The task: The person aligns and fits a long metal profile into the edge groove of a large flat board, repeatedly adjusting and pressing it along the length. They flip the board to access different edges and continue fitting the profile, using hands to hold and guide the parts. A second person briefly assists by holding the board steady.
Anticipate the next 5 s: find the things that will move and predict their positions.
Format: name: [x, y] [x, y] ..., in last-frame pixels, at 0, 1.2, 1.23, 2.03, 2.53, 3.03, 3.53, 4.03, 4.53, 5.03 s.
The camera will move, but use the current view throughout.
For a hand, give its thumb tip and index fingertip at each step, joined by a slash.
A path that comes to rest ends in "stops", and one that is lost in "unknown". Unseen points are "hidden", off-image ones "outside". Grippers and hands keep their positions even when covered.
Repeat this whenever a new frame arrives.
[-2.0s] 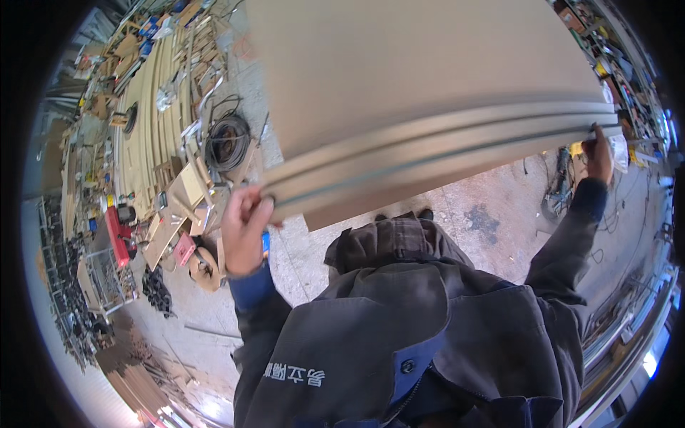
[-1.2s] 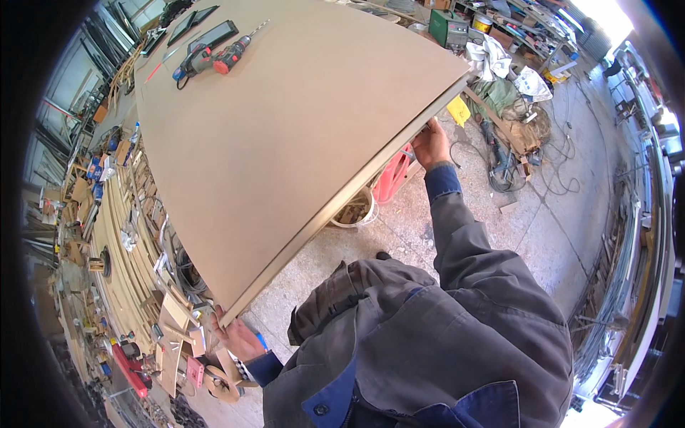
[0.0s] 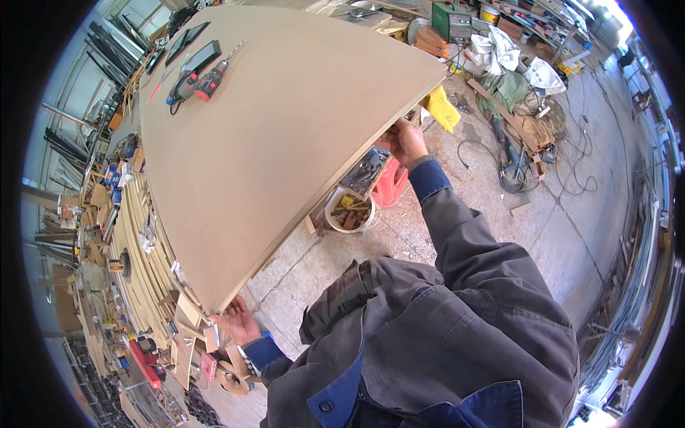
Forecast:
long metal channel profile: [321, 195] [359, 212] [361, 212] [340, 234] [335, 236] [359, 218] [338, 209] [324, 192] stops
left hand: [209, 317]/[216, 299] [239, 326]/[253, 315] [239, 325]/[253, 315] [332, 288]/[317, 254] [345, 266]/[344, 254] [305, 292]/[328, 296] [248, 302]/[261, 283] [229, 293]/[238, 271] stops
right hand: [394, 115]/[378, 115] [422, 147]/[403, 148] [424, 147]/[405, 148] [323, 241]/[317, 218] [335, 240]/[324, 223] [413, 150]/[388, 154] [406, 140]/[383, 142] [395, 121]/[379, 121] [390, 120]/[378, 117] [389, 120]/[377, 118]

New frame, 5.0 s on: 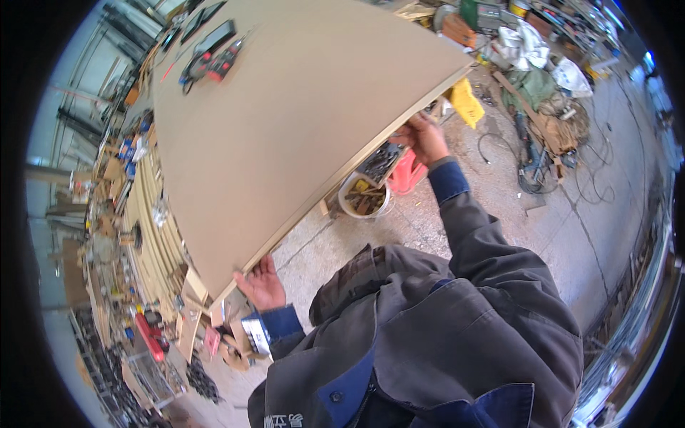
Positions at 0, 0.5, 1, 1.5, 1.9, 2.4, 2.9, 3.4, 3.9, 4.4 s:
long metal channel profile: [335, 179] [315, 204] [306, 216] [309, 213] [312, 210] [331, 238] [320, 263] [261, 312] [301, 286] [307, 233]
left hand: [232, 277]/[243, 256] [239, 276]/[252, 255] [241, 271]/[252, 250] [243, 266]/[254, 248] [244, 264]/[253, 246] [275, 289]/[270, 270] [245, 311]/[244, 288] [260, 320]/[252, 303] [295, 330]/[291, 313] [246, 299]/[256, 285]
right hand: [408, 111]/[396, 108] [422, 110]/[411, 109] [425, 104]/[414, 104] [428, 101]/[416, 100] [425, 101]/[412, 101] [444, 143]/[429, 137] [445, 207]/[439, 205] [316, 301]/[306, 278] [319, 277]/[316, 270] [369, 166]/[355, 181]

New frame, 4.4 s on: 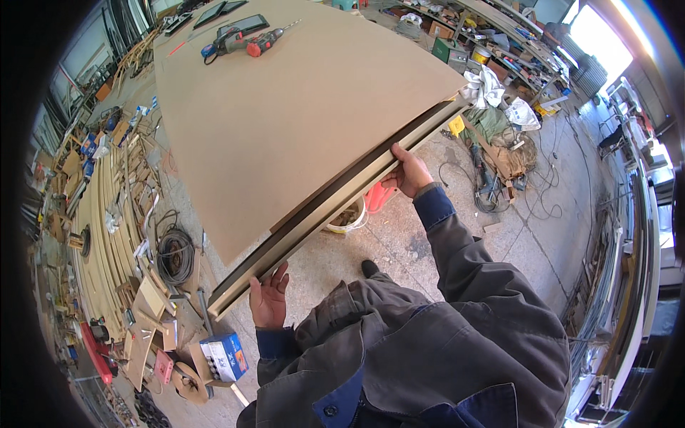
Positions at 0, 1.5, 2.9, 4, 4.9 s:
long metal channel profile: [337, 198] [359, 159] [358, 169] [430, 109] [440, 102]
left hand: [251, 279]/[263, 262] [257, 243]/[264, 239] [229, 281]/[218, 282] [423, 122]/[407, 108] [419, 119]/[400, 100]
right hand: [396, 144]/[380, 158] [409, 122]/[401, 133] [442, 106]/[434, 111] [454, 102]/[450, 107] [456, 106]/[445, 104]

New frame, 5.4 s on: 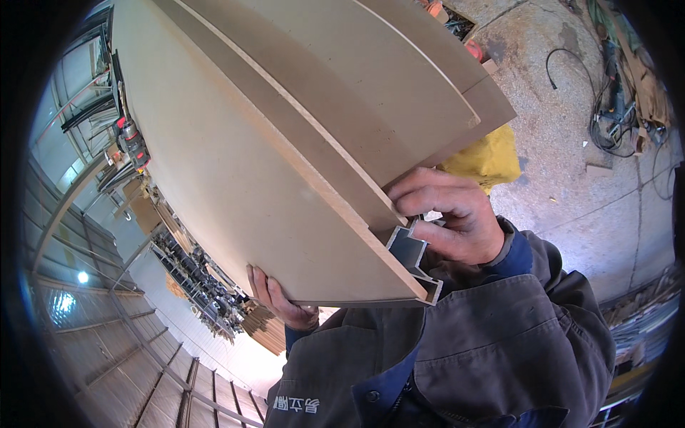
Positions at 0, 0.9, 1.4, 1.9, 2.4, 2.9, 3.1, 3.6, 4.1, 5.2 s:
right hand: [409, 230]/[402, 215] [411, 232]/[411, 221] [413, 225]/[417, 221] [417, 220]/[419, 217] [418, 224]/[423, 221] [414, 227]/[421, 222] [411, 231]/[421, 221] [418, 232]/[428, 220] [417, 228]/[424, 219] [405, 247]/[389, 215]

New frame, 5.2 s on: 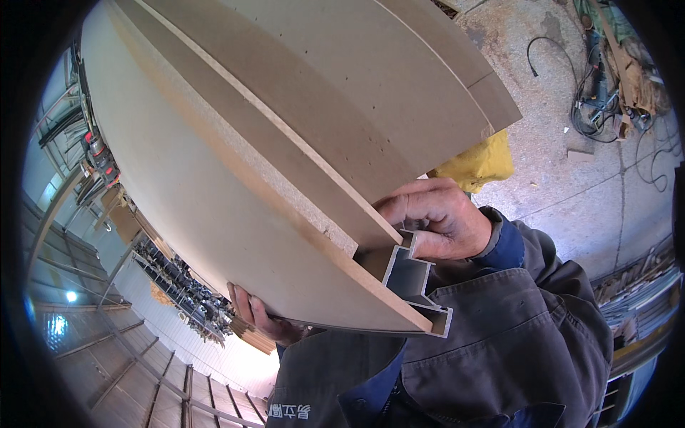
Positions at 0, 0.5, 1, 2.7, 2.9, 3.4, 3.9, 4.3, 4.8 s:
long metal channel profile: [302, 324] [302, 324] [302, 323] [297, 320] [299, 318] [299, 302] [292, 306] stops
left hand: [290, 316]/[252, 299] [286, 315]/[252, 297] [284, 311]/[253, 298] [284, 306]/[257, 291] [306, 306]/[257, 293] [307, 299]/[264, 286] [308, 297]/[266, 287] [307, 296]/[264, 290] [303, 292]/[263, 290]
right hand: [398, 263]/[378, 227] [401, 262]/[379, 230] [404, 263]/[380, 228] [399, 240]/[381, 211] [409, 222]/[393, 201] [462, 218]/[449, 204] [378, 289]/[370, 270] [342, 297]/[338, 277] [333, 298]/[339, 273]

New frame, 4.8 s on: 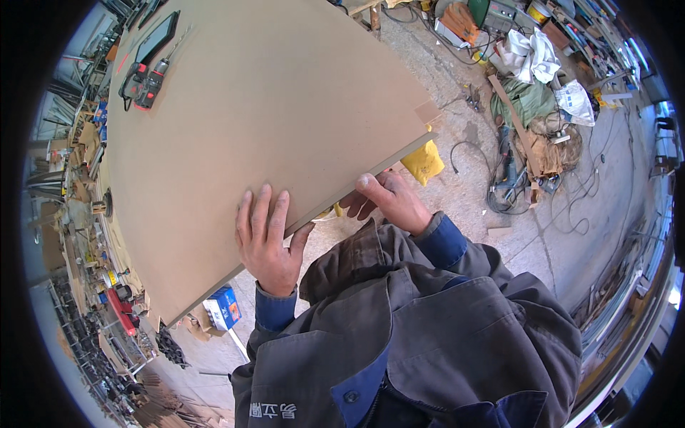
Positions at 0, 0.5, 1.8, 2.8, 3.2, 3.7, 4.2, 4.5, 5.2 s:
long metal channel profile: [291, 229] [292, 229] [289, 236] [289, 237] [258, 266] [266, 280] [269, 259] [286, 236] [307, 246]
left hand: [307, 224]/[284, 194] [307, 224]/[284, 195] [316, 229]/[291, 193] [206, 308]/[217, 304] [190, 307]/[200, 298] [200, 311]/[203, 300] [251, 294]/[270, 270] [271, 247]/[292, 221] [262, 245]/[267, 224]
right hand: [361, 173]/[347, 196] [362, 174]/[345, 198] [377, 170]/[359, 192] [395, 163]/[374, 160] [406, 153]/[390, 144] [424, 170]/[408, 158] [346, 194]/[336, 203] [314, 222]/[306, 218] [459, 163]/[451, 165]

